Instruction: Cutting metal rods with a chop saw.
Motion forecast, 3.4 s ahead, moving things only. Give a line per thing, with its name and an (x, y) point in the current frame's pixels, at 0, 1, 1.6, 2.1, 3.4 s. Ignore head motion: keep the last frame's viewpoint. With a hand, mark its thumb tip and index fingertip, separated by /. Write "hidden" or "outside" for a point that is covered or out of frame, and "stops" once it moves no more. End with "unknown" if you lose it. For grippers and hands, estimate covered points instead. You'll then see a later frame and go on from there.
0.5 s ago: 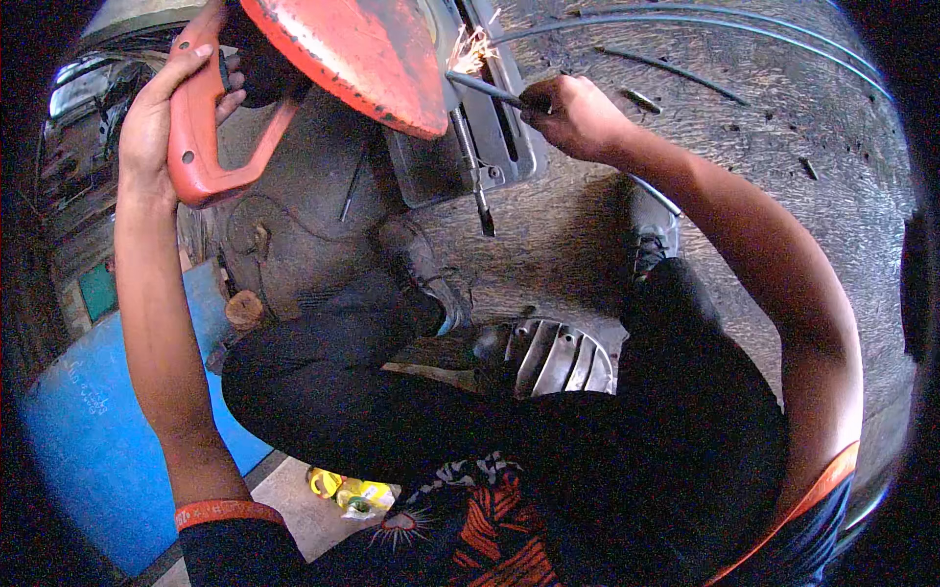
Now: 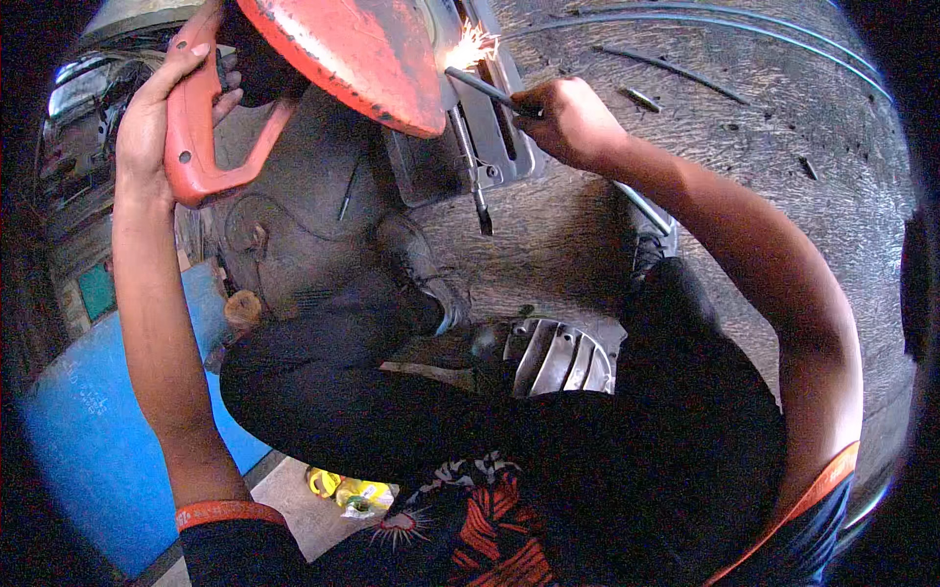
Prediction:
short gray metal rod: (566, 138) (559, 144) (570, 126) (580, 49) (582, 61)
right hand: (525, 123)/(519, 111) (515, 113)/(521, 125) (519, 112)/(517, 98) (541, 54)/(543, 50) (533, 64)/(534, 58)

